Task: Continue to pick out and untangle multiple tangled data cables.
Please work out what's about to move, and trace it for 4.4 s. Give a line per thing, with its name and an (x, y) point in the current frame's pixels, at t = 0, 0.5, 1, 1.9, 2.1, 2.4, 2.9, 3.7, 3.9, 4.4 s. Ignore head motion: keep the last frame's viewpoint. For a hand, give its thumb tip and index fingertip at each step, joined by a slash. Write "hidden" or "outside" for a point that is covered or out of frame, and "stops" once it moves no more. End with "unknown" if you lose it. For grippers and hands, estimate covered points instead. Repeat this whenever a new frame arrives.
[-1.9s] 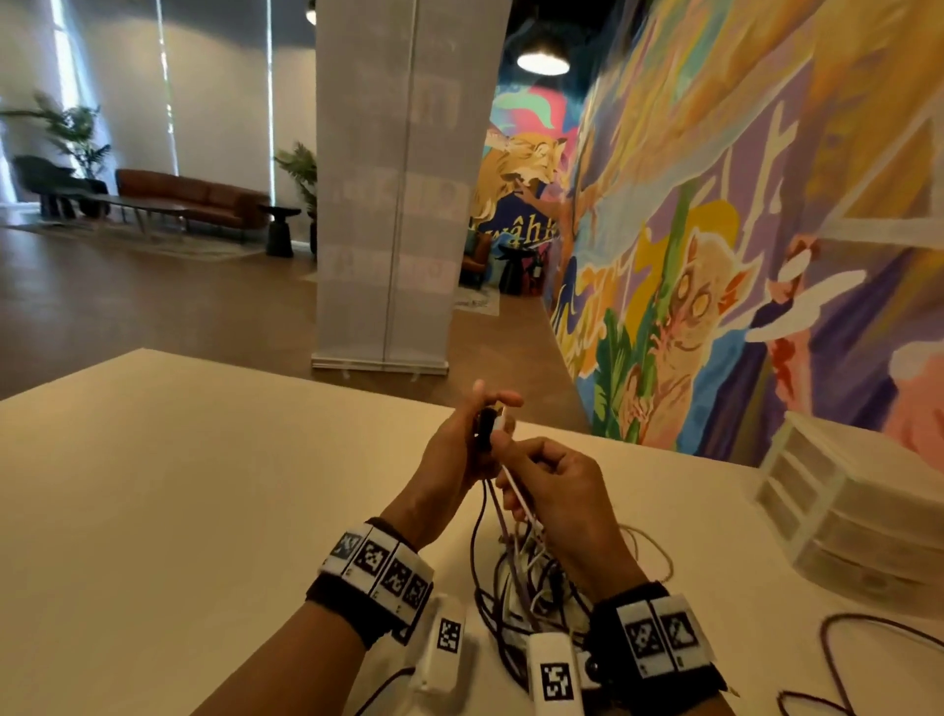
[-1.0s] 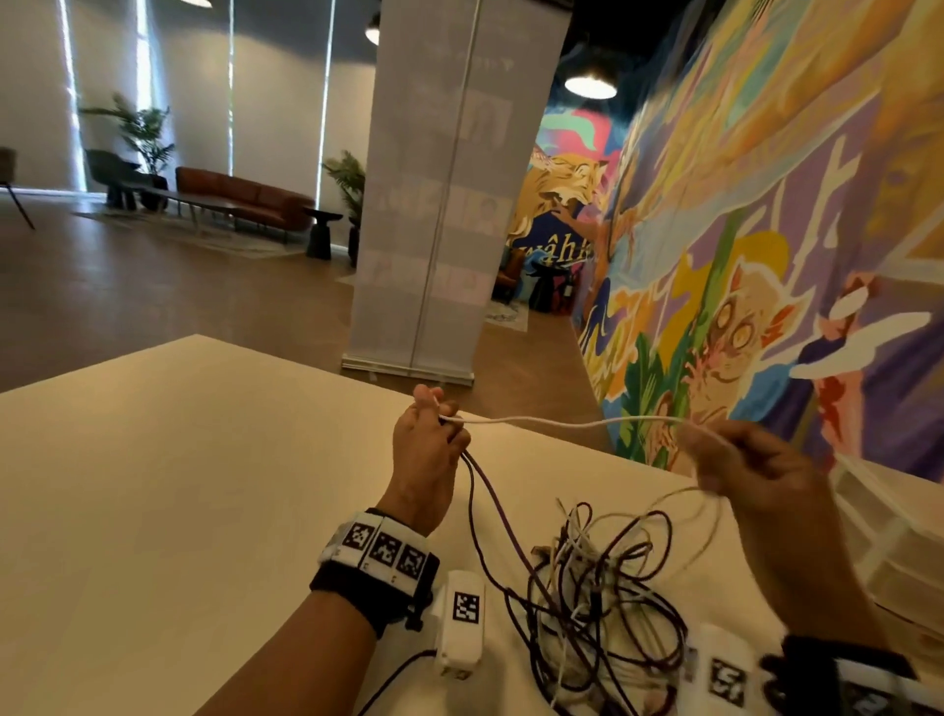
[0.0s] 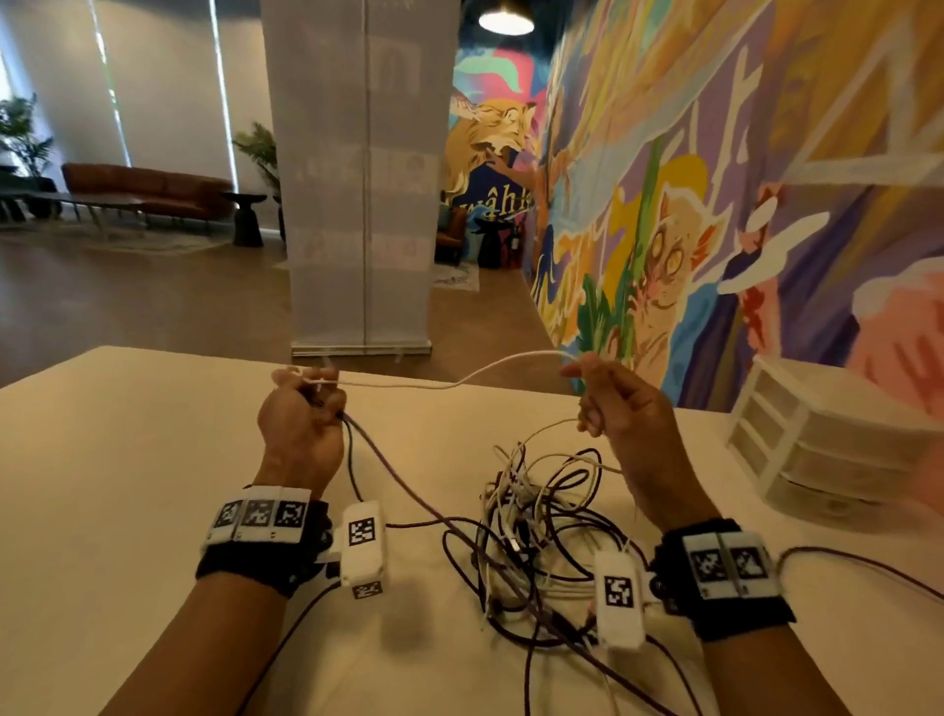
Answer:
bunch of data cables: (350, 421) (521, 394) (458, 307) (554, 403) (571, 405) (550, 287) (382, 325) (436, 293) (444, 317) (526, 253)
left hand: (307, 378)/(304, 373) (577, 380)/(570, 391) (509, 114)/(510, 170) (607, 422)/(589, 411) (607, 423)/(595, 424) (588, 298)/(574, 302) (412, 152)/(424, 204) (150, 77)/(205, 130) (218, 60)/(266, 111) outside/(501, 80)
right hand: (594, 359)/(563, 370) (595, 381)/(573, 405) (603, 384)/(574, 416) (651, 344)/(634, 349) (714, 288)/(685, 285) (769, 262)/(737, 253) outside/(920, 245) (675, 351)/(638, 377) (722, 345)/(691, 345) (530, 322)/(518, 361)

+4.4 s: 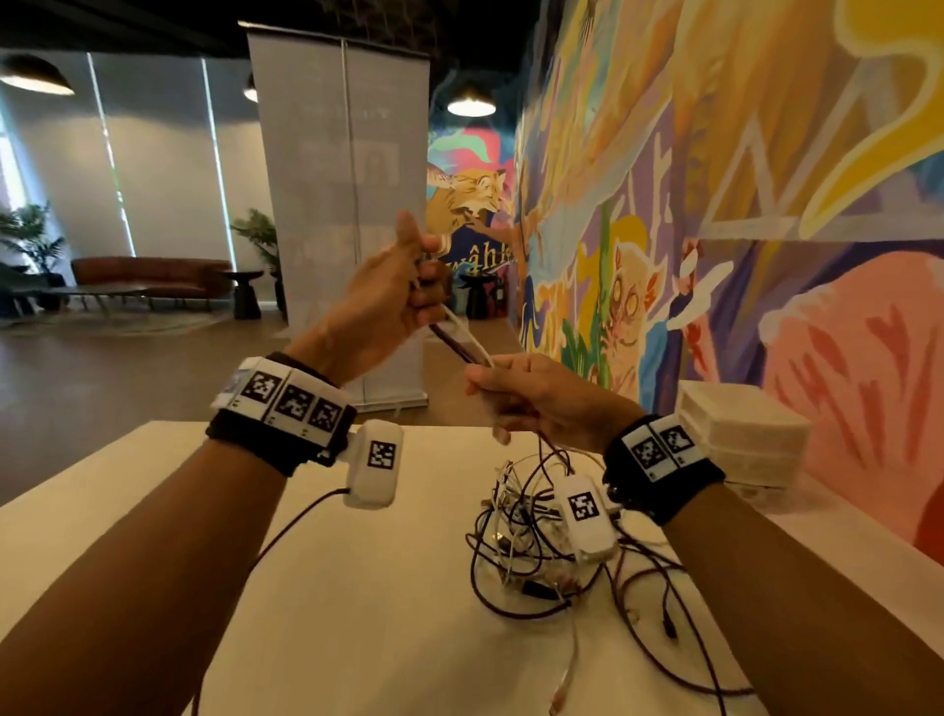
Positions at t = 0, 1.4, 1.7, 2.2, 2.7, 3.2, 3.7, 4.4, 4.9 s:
bunch of data cables: (462, 340) (450, 402) (458, 465) (537, 434) (548, 409) (465, 414) (432, 521) (441, 523) (440, 518)
tangled pile of cables: (531, 539) (531, 539) (531, 539) (531, 539) (531, 539) (531, 539) (531, 539) (531, 539) (487, 496)
left hand: (405, 212)/(438, 254) (250, 243)/(269, 275) (400, 304)/(406, 328) (510, 278)/(511, 302) (543, 323)/(560, 313) (402, 342)/(420, 351) (415, 404)/(425, 416) (430, 432)/(440, 441) (427, 418)/(438, 432)
right hand: (469, 377)/(464, 400) (665, 456)/(696, 454) (635, 449)/(675, 473) (742, 361)/(739, 350) (556, 403)/(550, 375) (503, 438)/(514, 475) (542, 461)/(542, 482) (494, 490)/(485, 481) (523, 294)/(526, 290)

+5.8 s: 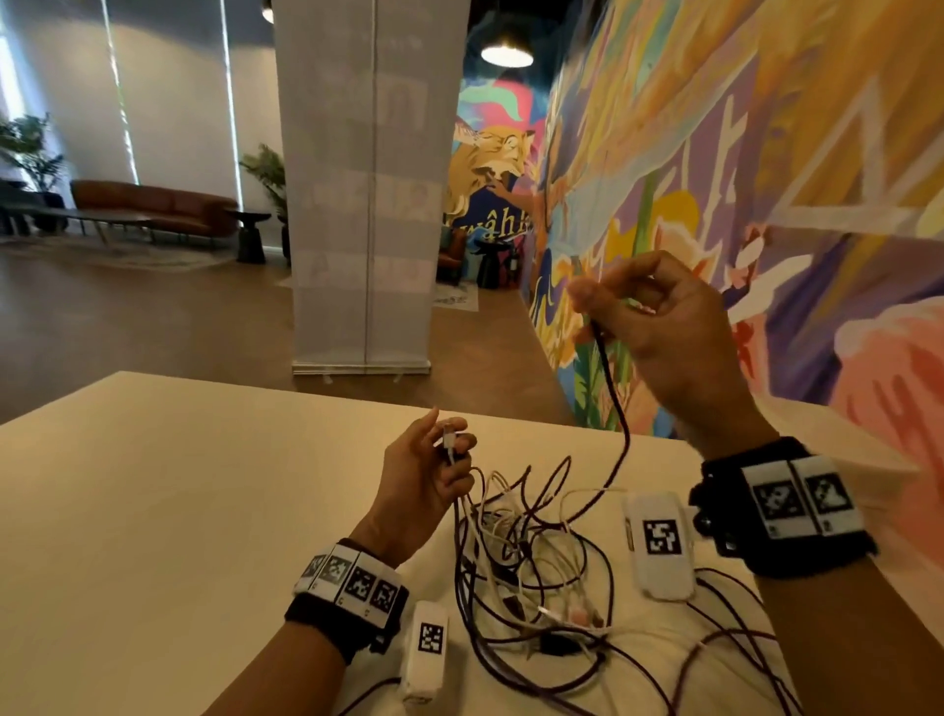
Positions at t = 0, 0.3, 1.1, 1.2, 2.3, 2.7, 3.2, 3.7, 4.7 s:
bunch of data cables: (460, 539) (463, 518) (457, 502) (446, 496) (418, 525) (433, 547) (437, 530) (424, 520) (466, 430)
tangled pile of cables: (531, 576) (531, 576) (531, 576) (531, 576) (531, 576) (531, 576) (531, 576) (522, 579) (540, 547)
thick black data cable: (619, 421) (500, 466) (484, 463) (482, 456) (536, 463) (520, 445) (528, 433) (496, 347) (558, 297)
left hand: (443, 412)/(464, 429) (442, 405)/(476, 408) (437, 418)/(454, 432) (410, 415)/(422, 423) (463, 417)/(454, 421) (494, 422)/(515, 443) (480, 415)/(491, 416) (457, 403)/(460, 423) (551, 348)/(541, 335)
right hand: (582, 286)/(602, 287) (500, 460)/(494, 447) (495, 476)/(510, 455) (505, 475)/(519, 463) (570, 451)/(568, 430) (554, 443)/(566, 426) (518, 482)/(518, 469) (551, 371)/(550, 367) (563, 409)/(559, 395)

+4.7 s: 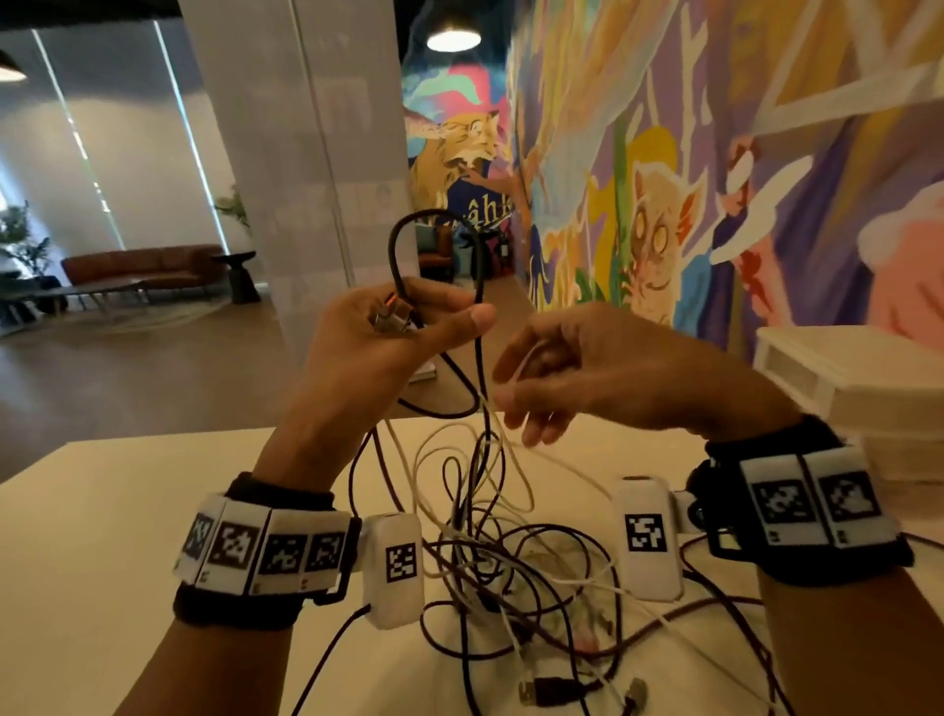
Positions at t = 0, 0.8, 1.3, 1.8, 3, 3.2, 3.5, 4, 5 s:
bunch of data cables: (383, 450) (312, 540) (295, 524) (323, 559) (375, 541) (347, 481) (335, 422) (288, 478) (385, 249)
tangled pile of cables: (516, 583) (525, 561) stops
thick black data cable: (472, 251) (437, 346) (550, 342) (475, 401) (489, 383) (441, 388) (473, 332) (490, 345) hidden
left hand: (476, 321)/(466, 307) (394, 434)/(396, 416) (240, 380)/(285, 399) (383, 383)/(411, 382) (403, 393)/(415, 388) (346, 314)/(358, 331) (316, 213)/(330, 235) (370, 317)/(372, 262) outside/(10, 185)
right hand: (512, 396)/(508, 380) (553, 312)/(548, 315) (705, 230)/(690, 233) (515, 338)/(506, 342) (586, 393)/(581, 380) (533, 441)/(527, 394) (501, 500)/(493, 490) (814, 220)/(799, 218) (728, 165)/(709, 239)

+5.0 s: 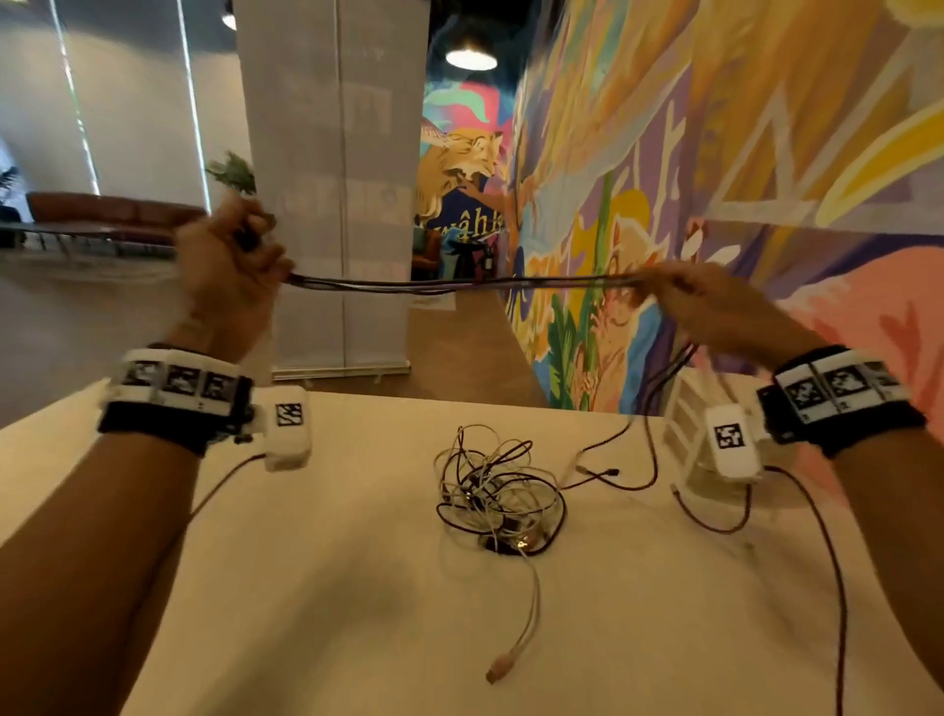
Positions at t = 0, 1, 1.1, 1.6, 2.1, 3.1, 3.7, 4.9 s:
bunch of data cables: (457, 283) (404, 466) (400, 475) (398, 499) (401, 513) (397, 514) (397, 519) (409, 492)
tangled pile of cables: (499, 495) (499, 495) (499, 495) (499, 495) (472, 501) (460, 491) (468, 494) (464, 474)
left hand: (244, 200)/(258, 214) (366, 370)/(377, 381) (369, 383)/(378, 394) (374, 399)/(384, 411) (397, 405)/(406, 420) (393, 404)/(400, 420) (394, 405)/(403, 420) (408, 390)/(429, 404)
right hand: (645, 271)/(632, 307) (457, 444)/(442, 457) (458, 453)/(440, 466) (441, 464)/(440, 468) (495, 520)/(500, 516) (471, 532)/(486, 513) (475, 536)/(489, 523) (485, 363)/(480, 338)

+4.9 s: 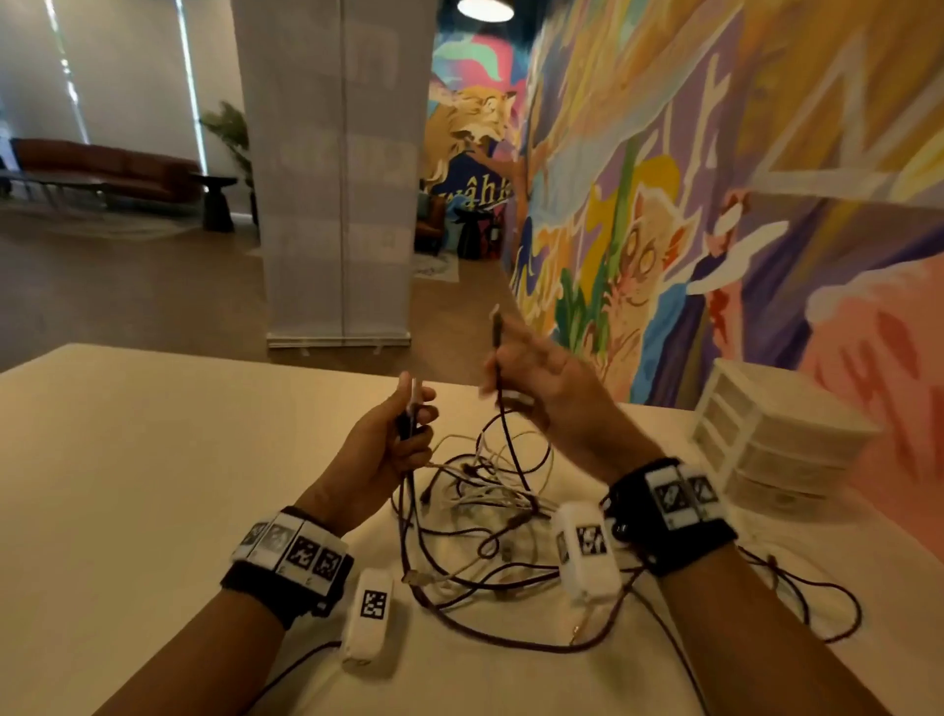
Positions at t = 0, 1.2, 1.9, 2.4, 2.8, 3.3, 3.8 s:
bunch of data cables: (409, 502) (443, 346) (452, 416) (492, 414) (485, 420) (474, 420) (467, 426)
tangled pile of cables: (487, 509) (607, 520) stops
left hand: (411, 379)/(435, 397) (409, 223)/(447, 250) (512, 326)/(501, 287) (477, 290)/(528, 319) (481, 354)/(501, 348) (470, 369)/(486, 353) (462, 367)/(482, 333)
right hand: (507, 351)/(500, 320) (489, 441)/(479, 440) (520, 422)/(515, 407) (475, 437)/(457, 467) (488, 420)/(458, 489) (473, 419)/(495, 415) (463, 413)/(476, 407)

